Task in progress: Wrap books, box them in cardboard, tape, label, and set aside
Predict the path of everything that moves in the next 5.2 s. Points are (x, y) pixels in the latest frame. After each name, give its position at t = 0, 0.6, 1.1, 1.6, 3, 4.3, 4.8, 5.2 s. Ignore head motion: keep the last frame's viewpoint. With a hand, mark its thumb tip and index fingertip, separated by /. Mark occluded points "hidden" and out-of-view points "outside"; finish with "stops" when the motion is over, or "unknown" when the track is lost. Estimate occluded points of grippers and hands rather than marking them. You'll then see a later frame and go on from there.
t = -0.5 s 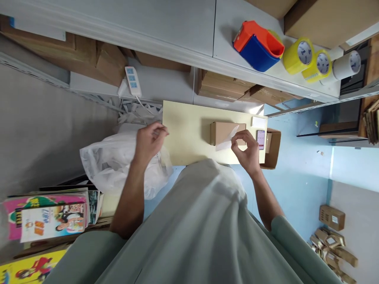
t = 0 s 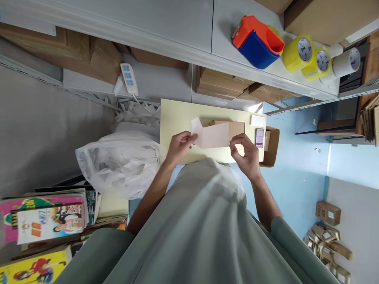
white adhesive label: (214, 136) (223, 140) (240, 138) (246, 140) (236, 141) (223, 131) stops
label backing paper: (196, 126) (159, 122) hidden hidden hidden hidden hidden hidden
left hand: (198, 134)/(193, 140) (171, 119)/(164, 115) (251, 144)/(239, 141) (257, 138)/(245, 139) (238, 141)/(230, 143) (217, 131)/(216, 132) stops
right hand: (232, 147)/(231, 148) (237, 146)/(236, 148) (244, 150)/(243, 151) (261, 144)/(259, 143) (255, 142)/(251, 145) (237, 133)/(236, 137) (235, 138)/(236, 139) (232, 131)/(231, 132)

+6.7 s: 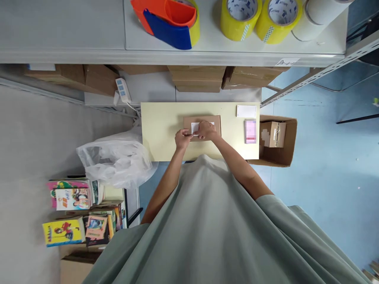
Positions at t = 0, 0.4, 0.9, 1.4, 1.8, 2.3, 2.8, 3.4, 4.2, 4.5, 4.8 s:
white adhesive label: (198, 128) (199, 130) (201, 129) (212, 132) hidden hidden hidden hidden hidden hidden hidden
small brown cardboard box: (202, 127) (202, 127) (202, 129) (211, 140) (230, 159) (251, 173) (277, 169) (268, 149) (268, 149) hidden hidden
right hand: (191, 134)/(198, 136) (202, 122)/(203, 131) (217, 136)/(220, 137) (228, 148)/(229, 139) (247, 172)/(244, 162) (274, 180)/(267, 178) (301, 174)/(293, 176) (287, 163)/(282, 162) (243, 187)/(237, 180) (199, 211)/(197, 201) (145, 226)/(150, 214)

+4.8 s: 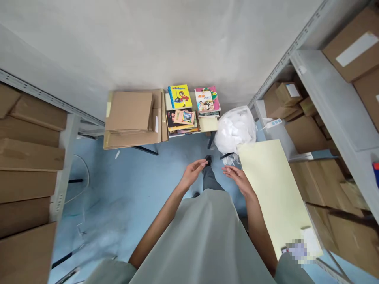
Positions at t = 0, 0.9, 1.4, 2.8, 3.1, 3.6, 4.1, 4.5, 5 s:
pink children's book: (214, 98) (214, 98) (212, 99) (217, 80) (231, 92) (293, 144) (321, 187) (312, 189) (334, 198)
white illustrated book: (205, 102) (202, 104) (203, 108) hidden (179, 96) stops
left hand: (206, 163)/(207, 161) (200, 107)/(200, 105) (200, 111)/(200, 106) unknown
right hand: (227, 168)/(223, 166) (212, 105)/(216, 105) (213, 107)/(216, 110) (223, 87)/(227, 95) (235, 100)/(238, 109) (294, 161)/(286, 168) (321, 204)/(317, 204) (318, 191)/(302, 189) (347, 211)/(326, 203)

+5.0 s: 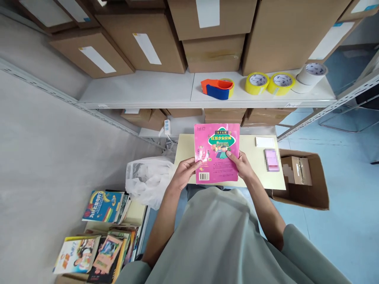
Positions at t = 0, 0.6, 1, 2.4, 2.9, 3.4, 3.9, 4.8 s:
pink children's book: (217, 153) (208, 144) (217, 152) (205, 153) (208, 158) (204, 152) (204, 160) (190, 152)
left hand: (202, 162)/(205, 159) (208, 158)/(209, 159) (208, 161)/(204, 153) (184, 157)/(180, 157) (187, 160)/(185, 161) (188, 151)/(183, 159) (184, 163)/(187, 161) (168, 169)/(169, 161)
right hand: (227, 152)/(224, 153) (209, 154)/(213, 145) (218, 150)/(219, 155) (219, 151)/(218, 140) (220, 156)/(222, 154) (219, 148)/(224, 155) (218, 156)/(218, 158) (189, 160)/(193, 159)

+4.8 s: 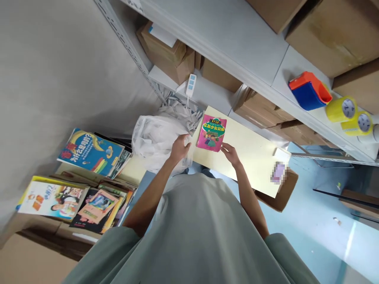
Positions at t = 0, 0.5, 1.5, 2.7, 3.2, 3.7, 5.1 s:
white foam wrapping sheet: hidden (163, 149) (162, 132) (235, 147) (251, 155) (274, 157) (250, 153)
left hand: (189, 143)/(190, 134) (171, 143)/(174, 144) (167, 139)/(170, 137) (211, 143)/(216, 146) (238, 154)/(236, 153) (249, 148)/(250, 147) (236, 156)/(230, 141)
right hand: (218, 147)/(218, 144) (194, 145)/(195, 144) (160, 120)/(174, 131) (284, 161)/(282, 162) (272, 167)/(267, 167) unknown

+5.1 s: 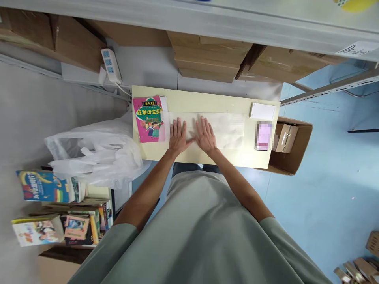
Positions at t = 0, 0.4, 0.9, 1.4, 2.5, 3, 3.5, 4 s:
pink children's book: (150, 119) (150, 119) (150, 119) (150, 119) (130, 116) (215, 135) (213, 134) (209, 133)
white foam wrapping sheet: (204, 130) (201, 134) (195, 135) (189, 133) (197, 128) stops
left hand: (198, 138)/(186, 121) (195, 140)/(186, 121) (173, 131)/(163, 116) (161, 137)/(162, 124) (115, 120)/(111, 128) (204, 132)/(198, 137) (203, 134)/(200, 135) (201, 133)/(197, 134)
right hand: (194, 133)/(198, 120) (220, 136)/(227, 125) (225, 138)/(232, 127) (180, 136)/(188, 121) (159, 129)/(161, 123) (229, 141)/(225, 141) (225, 142)/(225, 142) (231, 141)/(233, 141)

